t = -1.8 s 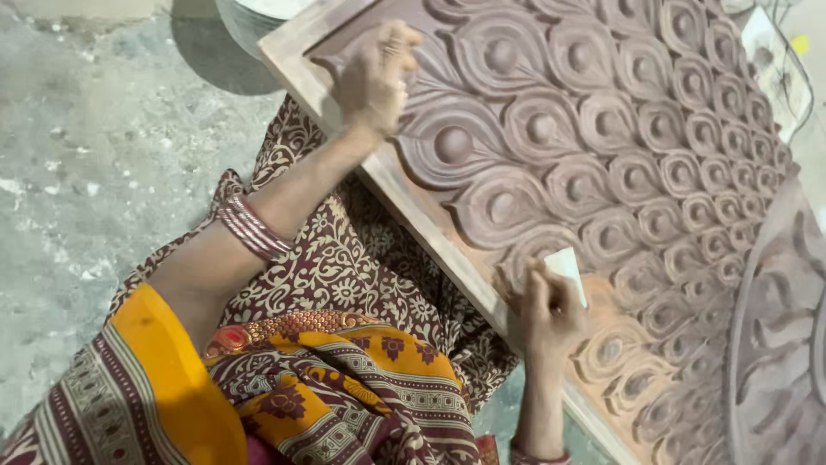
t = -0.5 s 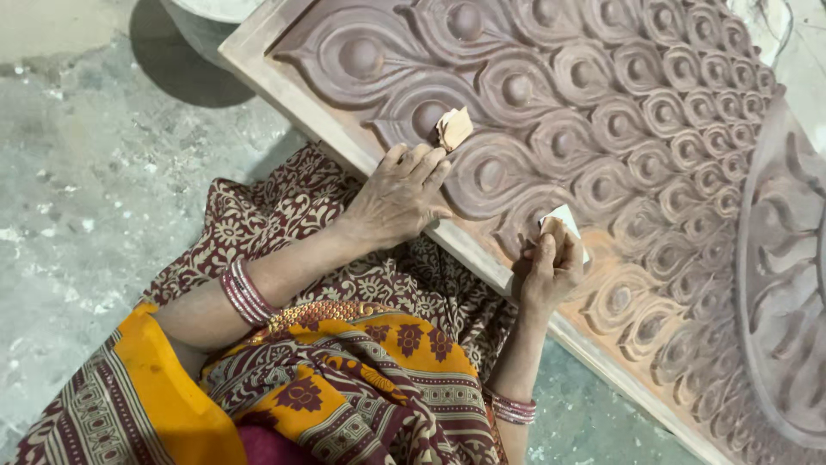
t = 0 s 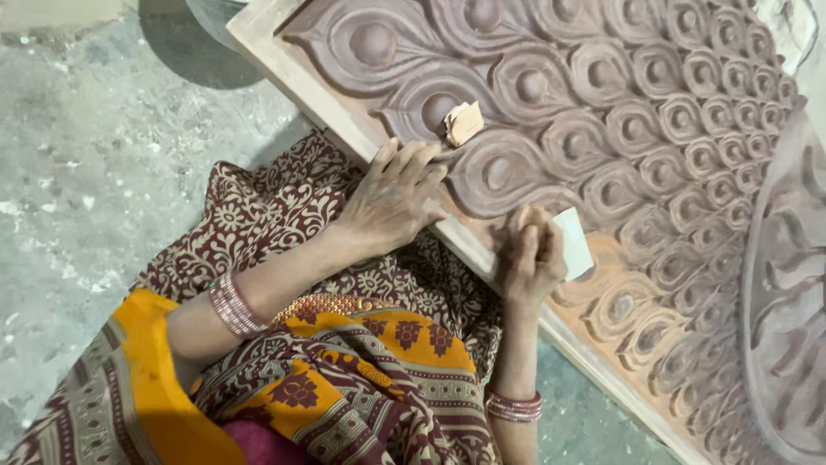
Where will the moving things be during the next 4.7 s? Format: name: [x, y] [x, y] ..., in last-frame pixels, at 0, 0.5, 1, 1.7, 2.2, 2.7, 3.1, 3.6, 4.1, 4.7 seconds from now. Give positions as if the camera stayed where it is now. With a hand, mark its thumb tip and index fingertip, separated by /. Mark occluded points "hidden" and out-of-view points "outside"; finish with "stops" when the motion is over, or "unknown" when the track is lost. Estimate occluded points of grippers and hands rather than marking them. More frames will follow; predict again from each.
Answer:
small folded brown sandpaper: [529, 217] [453, 190] [464, 198] [453, 204] [444, 198] [463, 199] [485, 191] hidden hidden hidden
left hand: [447, 222]/[443, 168] [436, 237]/[442, 170] [434, 230]/[441, 172] [441, 205]/[446, 179] [449, 191]/[442, 174] [446, 171]/[439, 166] [449, 181]/[448, 166] [461, 182]/[450, 164] stops
right hand: [530, 228]/[535, 212] [455, 194]/[466, 204] [457, 204]/[468, 216] [454, 209]/[465, 215] [448, 214]/[474, 227] [464, 206]/[473, 205] [474, 199]/[483, 190] [476, 196]/[488, 187] [480, 195]/[494, 181] [481, 194]/[499, 209]

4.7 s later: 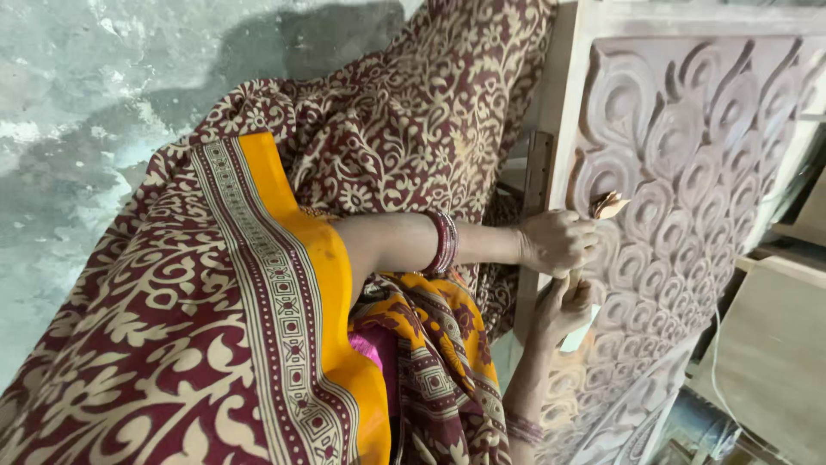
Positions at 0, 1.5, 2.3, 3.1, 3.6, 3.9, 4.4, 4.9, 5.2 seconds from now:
small folded brown sandpaper: hidden hidden [535, 282] [543, 273] [541, 265] [540, 265] [542, 267] [554, 269] [566, 263]
left hand: [574, 262]/[577, 252] [568, 295]/[568, 288] [605, 34]/outside [599, 38]/outside [602, 34]/outside [597, 27]/outside [633, 51]/outside [634, 46]/outside [610, 36]/outside
right hand: [565, 271]/[562, 289] [558, 298]/[553, 310] [541, 285]/[535, 294] [545, 274]/[547, 279] [539, 272]/[541, 278] [533, 273]/[540, 270] [535, 275]/[546, 271] [550, 270]/[561, 272] [562, 267]/[567, 270]

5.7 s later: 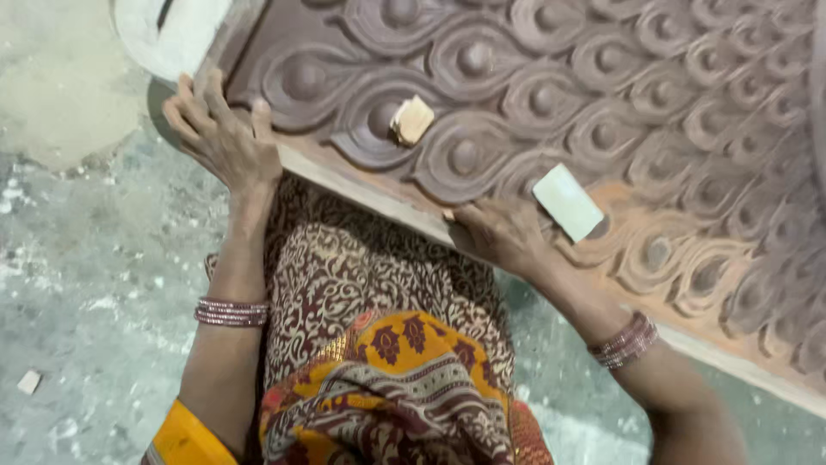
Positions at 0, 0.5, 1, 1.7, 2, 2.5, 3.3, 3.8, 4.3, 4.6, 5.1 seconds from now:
small folded brown sandpaper: [453, 217] [460, 208] [413, 183] [421, 168] [446, 197] [487, 193] [459, 177] [429, 183] [453, 166] [497, 196] [486, 203]
pale green rectangular card: [568, 203] [568, 203] [568, 203] [568, 203] [568, 203] [568, 203] [568, 203] [568, 203] [586, 201] [605, 195] [605, 195]
left hand: [263, 97]/[215, 64] [264, 96]/[216, 61] [286, 115]/[253, 82] [286, 115]/[255, 72] [285, 117]/[256, 69] [295, 112]/[261, 67] [421, 168]/[427, 133] [424, 170]/[435, 135] [452, 176]/[456, 119] [494, 215]/[511, 178] [487, 203]/[470, 204]
right hand: [452, 216]/[462, 218] [457, 204]/[465, 204] [413, 181]/[438, 188] [419, 179]/[423, 185] [435, 192]/[431, 178] [482, 198]/[485, 192] [470, 185]/[491, 181] [535, 182]/[540, 173] [662, 138]/[639, 156] [636, 142]/[618, 159] [640, 135]/[625, 146]

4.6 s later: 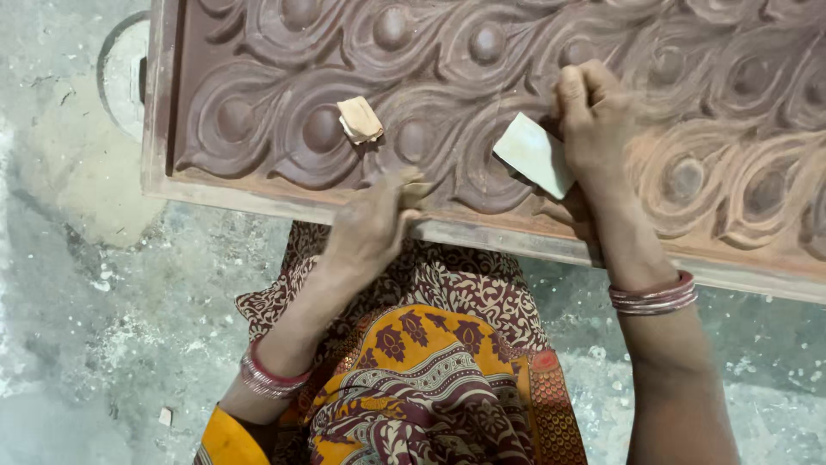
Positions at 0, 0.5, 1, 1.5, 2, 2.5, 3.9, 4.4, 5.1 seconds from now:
small folded brown sandpaper: [413, 191] [425, 195] [445, 172] [438, 177] [436, 188] [451, 166] [445, 157] [444, 166] [480, 153]
pale green rectangular card: [533, 155] [533, 155] [527, 133] [527, 142] stops
left hand: [422, 209]/[415, 170] [426, 195]/[408, 202] [434, 176]/[424, 190] [435, 181]/[426, 189] [438, 175]/[431, 180] [440, 172]/[433, 184] [445, 160]/[433, 164] [443, 170]/[432, 176] [482, 149]/[478, 141]
right hand: [564, 72]/[554, 97] [563, 63]/[555, 80] [543, 71]/[537, 85] [537, 73]/[534, 86] [536, 84]/[536, 93] [538, 90]/[540, 98] [525, 105]/[527, 108] [528, 98]/[530, 104] [528, 98]/[527, 103]

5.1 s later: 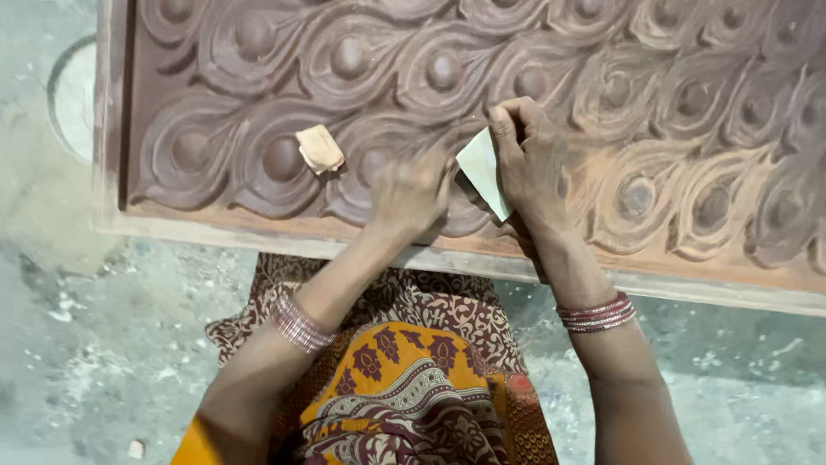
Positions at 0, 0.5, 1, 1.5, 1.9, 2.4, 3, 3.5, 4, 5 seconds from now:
small folded brown sandpaper: [450, 164] [488, 138] [511, 127] [492, 145] [504, 144] [458, 136] [474, 131] [485, 134] [498, 131] [496, 161]
pale green rectangular card: [487, 173] [553, 185] [582, 165] stops
left hand: [452, 161]/[449, 152] [469, 150]/[472, 140] [497, 133]/[489, 139] [494, 145]/[480, 130] [505, 141]/[489, 122] [475, 139]/[446, 130] [482, 137]/[461, 127] [463, 125]/[467, 120] [489, 130]/[480, 114] [485, 157]/[480, 144]
right hand: [498, 110]/[497, 115] [580, 142]/[602, 130] [578, 133]/[595, 121] [603, 119]/[626, 110] [600, 117]/[620, 109] [601, 114]/[618, 106] [585, 115]/[598, 107] [586, 113]/[598, 109] [582, 112]/[591, 107] [574, 134]/[585, 127]

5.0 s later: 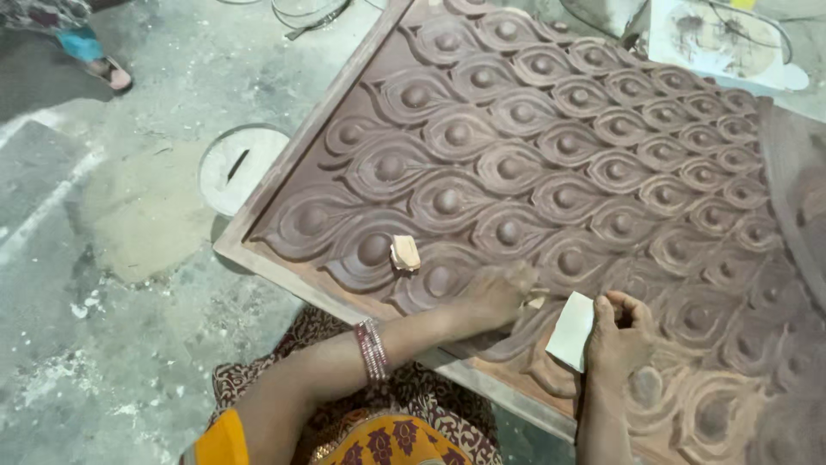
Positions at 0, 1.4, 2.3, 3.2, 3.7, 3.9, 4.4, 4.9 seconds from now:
small folded brown sandpaper: [534, 300] [514, 291] [528, 347] [574, 317] [588, 309] [550, 350] [583, 298] [569, 331]
left hand: [526, 294]/[525, 283] [510, 295]/[501, 285] [531, 355]/[530, 330] [558, 342]/[559, 337] [567, 336]/[566, 332] [545, 358]/[546, 350] [569, 336]/[576, 322] [565, 346]/[583, 322]
right hand: [601, 297]/[611, 295] [619, 281]/[627, 279] [597, 272]/[606, 269] [648, 287]/[657, 287] stops

